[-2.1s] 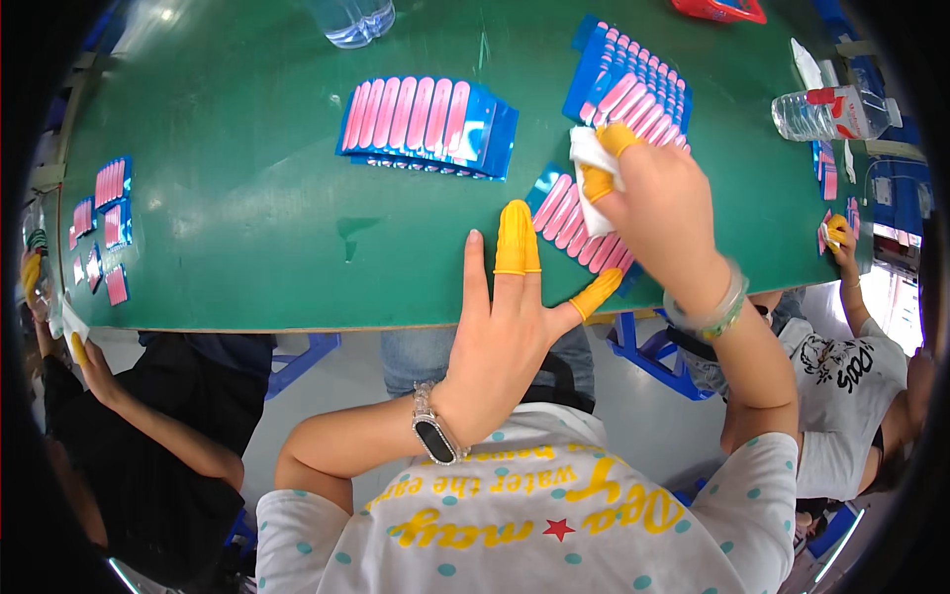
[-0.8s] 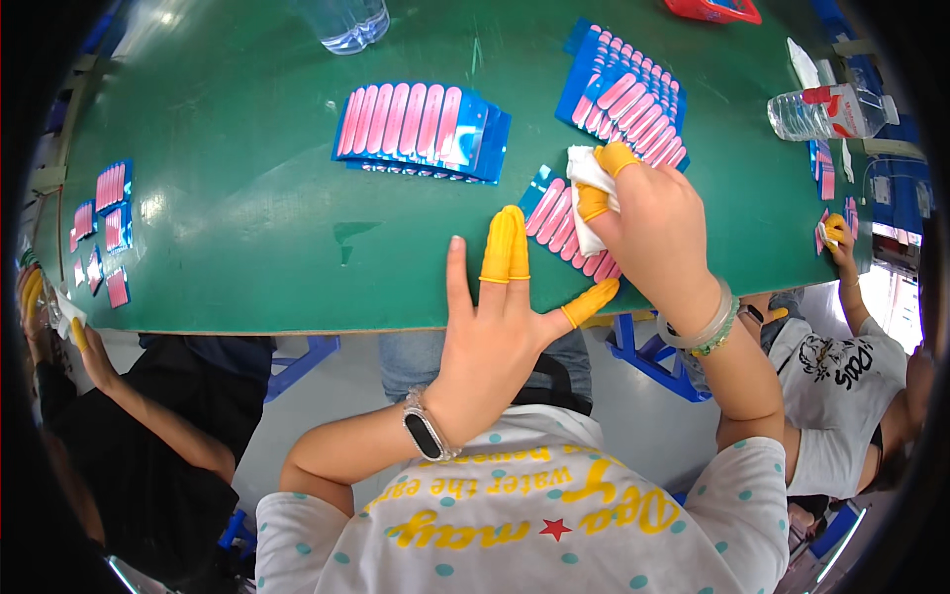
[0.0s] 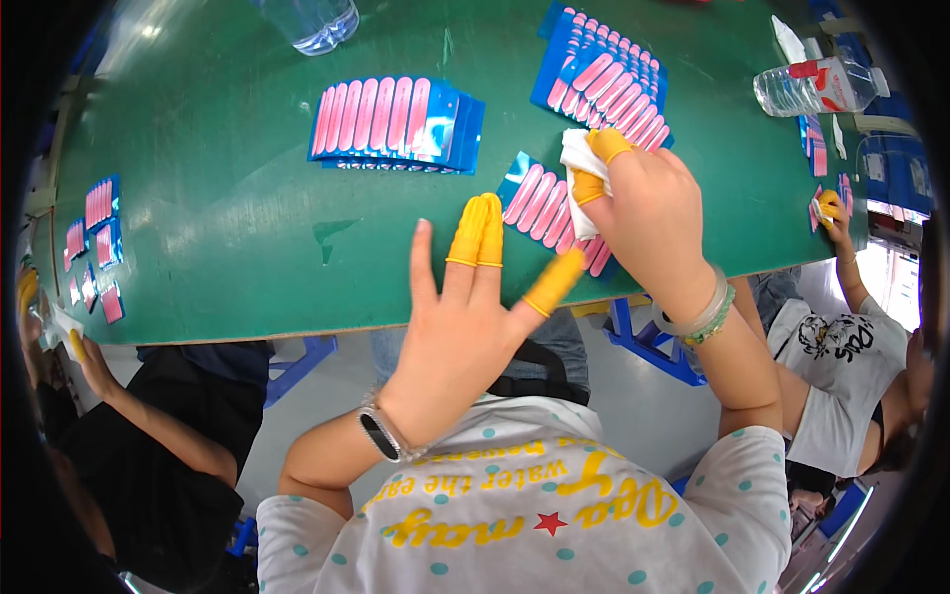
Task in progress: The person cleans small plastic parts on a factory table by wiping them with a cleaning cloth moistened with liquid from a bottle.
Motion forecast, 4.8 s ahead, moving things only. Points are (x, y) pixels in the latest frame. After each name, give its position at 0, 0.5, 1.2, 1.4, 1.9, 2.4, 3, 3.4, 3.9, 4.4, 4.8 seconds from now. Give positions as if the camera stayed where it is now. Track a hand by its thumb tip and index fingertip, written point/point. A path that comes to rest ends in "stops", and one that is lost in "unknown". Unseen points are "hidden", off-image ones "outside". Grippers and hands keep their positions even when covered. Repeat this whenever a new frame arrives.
white cleaning cloth: (582, 174) (567, 212) (613, 187) (596, 224) (615, 224) (625, 242) (616, 277) (640, 274) (670, 220) (669, 232) (681, 244)
blue sheet of pink plastic parts: (558, 214) (555, 214) (564, 215) (563, 212) (567, 210) (568, 211) (580, 207) (557, 212) (387, 122) stops
left hand: (513, 307)/(558, 256) (500, 308)/(528, 244) (501, 300)/(541, 247) (499, 299)/(545, 246) (505, 298)/(559, 256) (504, 298)/(560, 251) (513, 298)/(569, 248) (535, 326)/(533, 242) (418, 242)/(381, 167) (427, 257)/(391, 199) (418, 271)/(404, 236)
right hand: (585, 181)/(598, 155) (580, 223)/(596, 202) (610, 213)/(626, 196) (599, 235)/(618, 223) (607, 253)/(631, 245) (617, 255)/(639, 235) (614, 280)/(636, 257) (636, 270)/(646, 247) (674, 212)/(683, 194) (675, 230)/(688, 206) (690, 245)/(704, 221)

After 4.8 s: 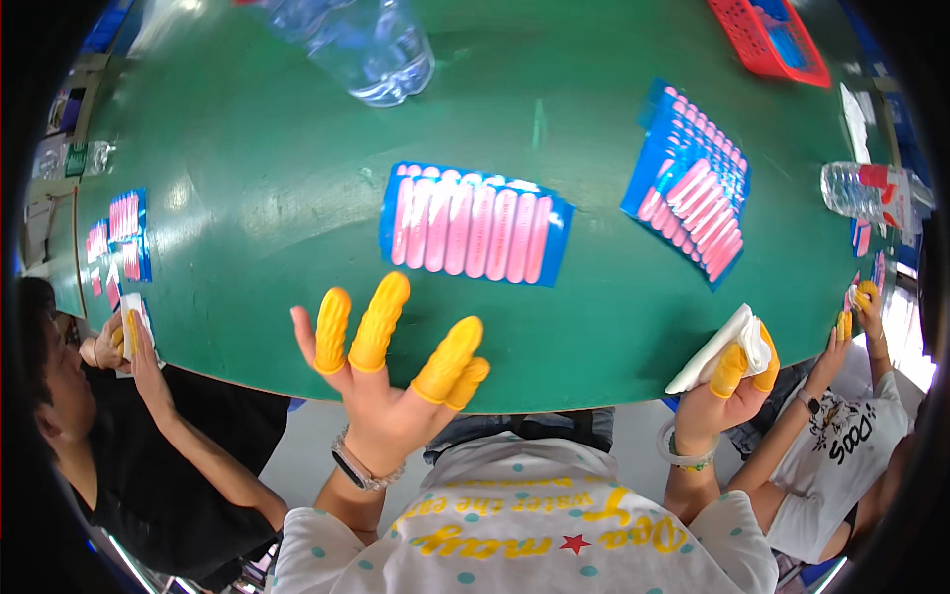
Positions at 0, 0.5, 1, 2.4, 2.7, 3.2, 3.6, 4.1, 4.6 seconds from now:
white cleaning cloth: (720, 347) (729, 353) (707, 323) (628, 288) (618, 292) (617, 285) (585, 313) (654, 300) (758, 330)
blue sheet of pink plastic parts: (705, 217) (698, 217) (624, 325) (618, 321) (615, 322) (611, 319) (606, 305) (618, 321) (628, 344)
left hand: (472, 359)/(462, 330) (666, 346)/(696, 284) (582, 413)/(618, 371) (573, 392)/(624, 370) (574, 394)/(622, 369) (573, 394)/(616, 369) (571, 391)/(613, 366) (573, 395)/(629, 371) (472, 385)/(301, 329)
right hand: (728, 352)/(745, 325) (742, 365)/(757, 333) (720, 317)/(734, 286) (626, 310)/(636, 281) (619, 316)/(635, 299) (618, 314)/(629, 284) (601, 327)/(611, 298) (657, 295)/(679, 273) (762, 325)/(760, 277)

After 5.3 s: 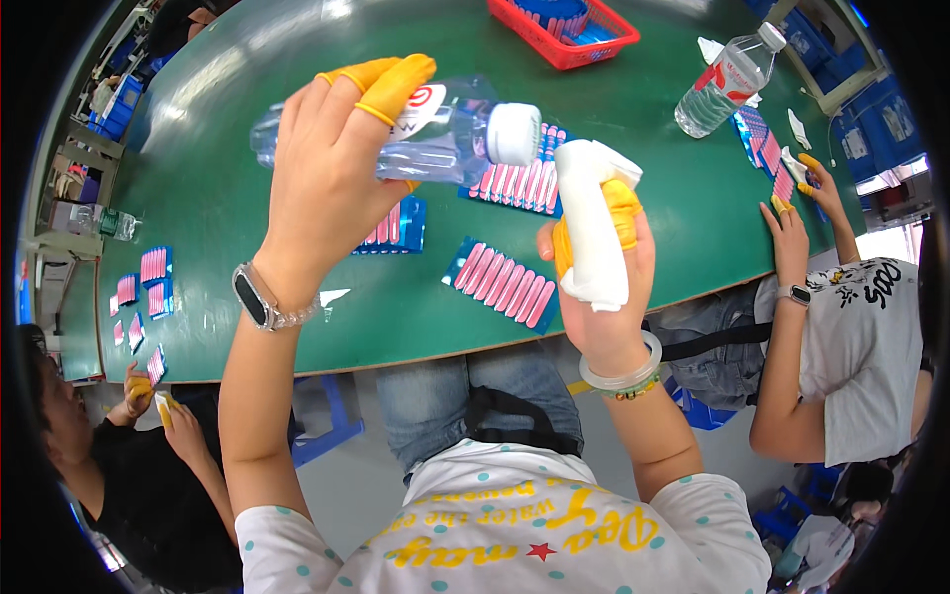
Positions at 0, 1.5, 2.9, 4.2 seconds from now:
white cleaning cloth: (594, 217) (565, 190) (512, 300) (488, 313)
clear plastic bottle with red tag: (404, 134) (308, 145) hidden hidden
blue sheet of pink plastic parts: (503, 284) (503, 284) (484, 274) (485, 275)
left hand: (406, 153)/(413, 65) (359, 74)/(293, 19) (488, 353)/(522, 314) (490, 357)/(530, 314)
right hand: (603, 215)/(589, 169) (574, 189)/(544, 172) (535, 299)/(503, 279) (524, 309)/(503, 291)

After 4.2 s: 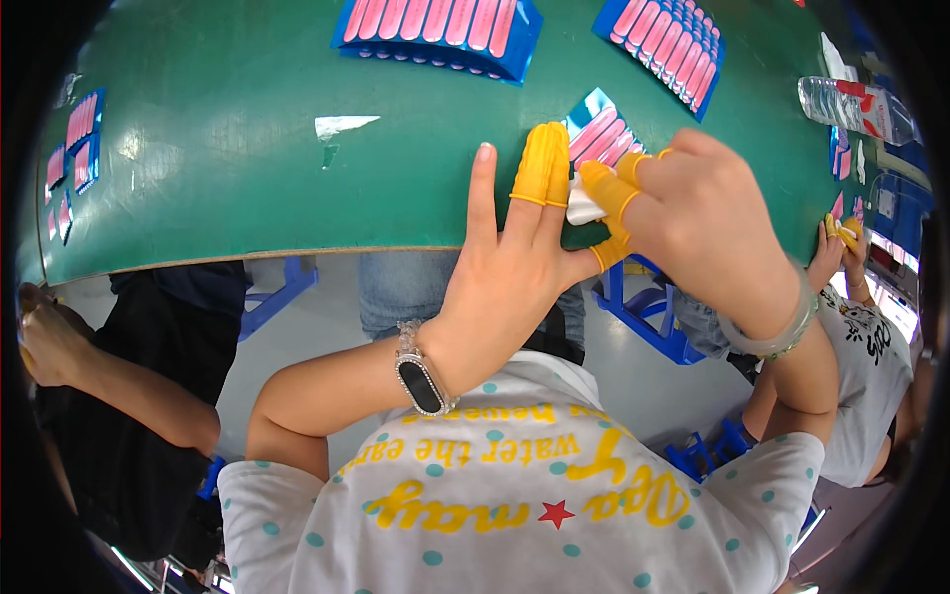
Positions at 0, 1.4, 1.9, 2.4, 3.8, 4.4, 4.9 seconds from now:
white cleaning cloth: (588, 200) (608, 113) (604, 106) (585, 157) (626, 210) (676, 200) (636, 263)
blue sheet of pink plastic parts: (612, 151) (616, 172) (612, 172) (590, 138) (620, 161) (627, 166) (629, 155)
left hand: (557, 251)/(634, 218) (564, 245)/(627, 220) (561, 246)/(619, 217) (555, 245)/(619, 212) (541, 237)/(606, 189) (532, 230)/(616, 195) (553, 242)/(609, 191)
right hand: (636, 212)/(622, 180) (602, 131)/(613, 89) (595, 121)/(616, 104) (598, 146)/(616, 117) (647, 212)/(669, 192) (658, 217)/(686, 189) (625, 265)/(652, 235)

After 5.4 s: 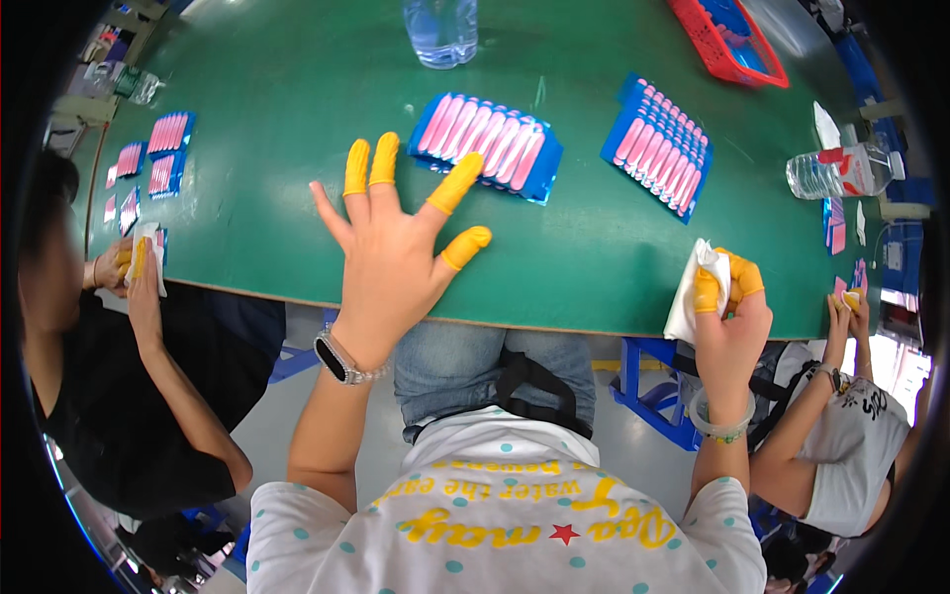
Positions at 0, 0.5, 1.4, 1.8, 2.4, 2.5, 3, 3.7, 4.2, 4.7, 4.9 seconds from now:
white cleaning cloth: (695, 287) (714, 262) (592, 225) (588, 237) (584, 251) (617, 208) (612, 211) (618, 211) (629, 219) (662, 239) (636, 272)
blue sheet of pink plastic parts: (658, 163) (660, 162) (585, 240) (592, 235) (603, 227) (611, 247) (613, 257) (611, 249) (610, 247) (617, 242) (613, 238)
left hand: (484, 241)/(468, 171) (637, 280)/(643, 212) (586, 350)/(614, 301) (579, 344)/(619, 303) (579, 335)/(616, 302) (575, 326)/(616, 299) (568, 320)/(619, 296) (568, 316)/(620, 295) (563, 332)/(598, 271) (558, 315)/(600, 269) (565, 313)/(615, 279)
right hand: (700, 279)/(710, 260) (726, 255)/(736, 237) (598, 247)/(608, 222) (607, 238)/(612, 204) (599, 251)/(614, 236) (613, 233)/(630, 219) (606, 233)/(624, 225) (621, 238)/(634, 236) (630, 237)/(646, 222) (663, 243)/(678, 228) (640, 278)/(655, 251)

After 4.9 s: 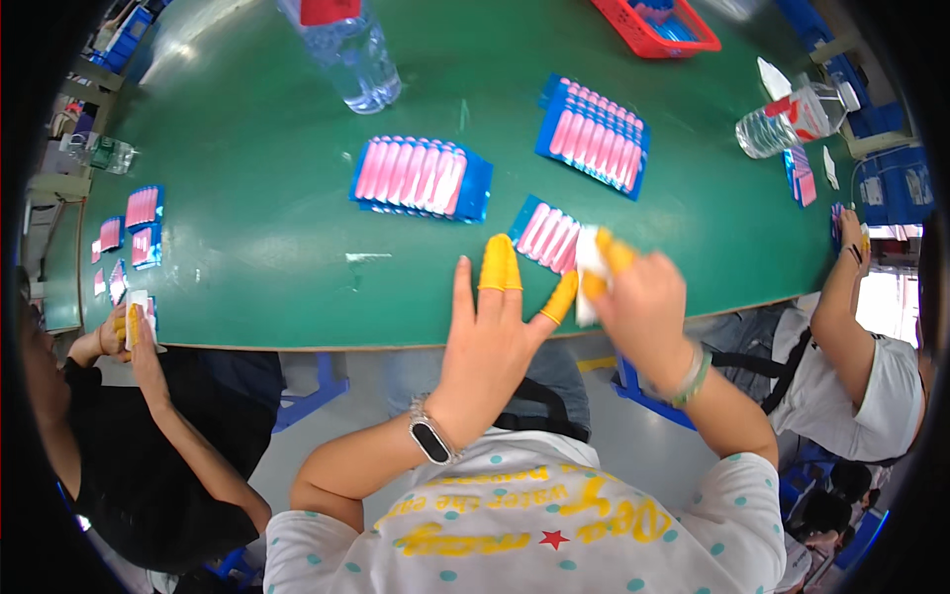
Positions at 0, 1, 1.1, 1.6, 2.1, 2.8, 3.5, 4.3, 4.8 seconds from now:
white cleaning cloth: (589, 270) (614, 315) (630, 291) (661, 250) (637, 253) (536, 254) (555, 244) (588, 275) (636, 258)
blue sheet of pink plastic parts: (557, 242) (556, 248) (501, 197) (419, 176) stops
blue sheet of pink plastic parts: (595, 150) (595, 150) (595, 150) (595, 150) (571, 242) (556, 234) (554, 249) (570, 248) (576, 251)
left hand: (527, 323)/(568, 281) (547, 345)/(544, 271) (526, 320)/(504, 243) (575, 304)/(582, 239) (571, 340)/(575, 272) (547, 335)/(577, 302) (546, 347)/(588, 304) (550, 344)/(564, 279) (549, 337)/(575, 280)
right hand: (595, 274)/(604, 245) (608, 319)/(616, 282) (625, 289)/(631, 260) (665, 241)/(670, 218) (646, 236)/(647, 210) (550, 252)/(566, 233) (569, 243)/(582, 225) (590, 283)/(600, 253) (632, 264)/(649, 238)

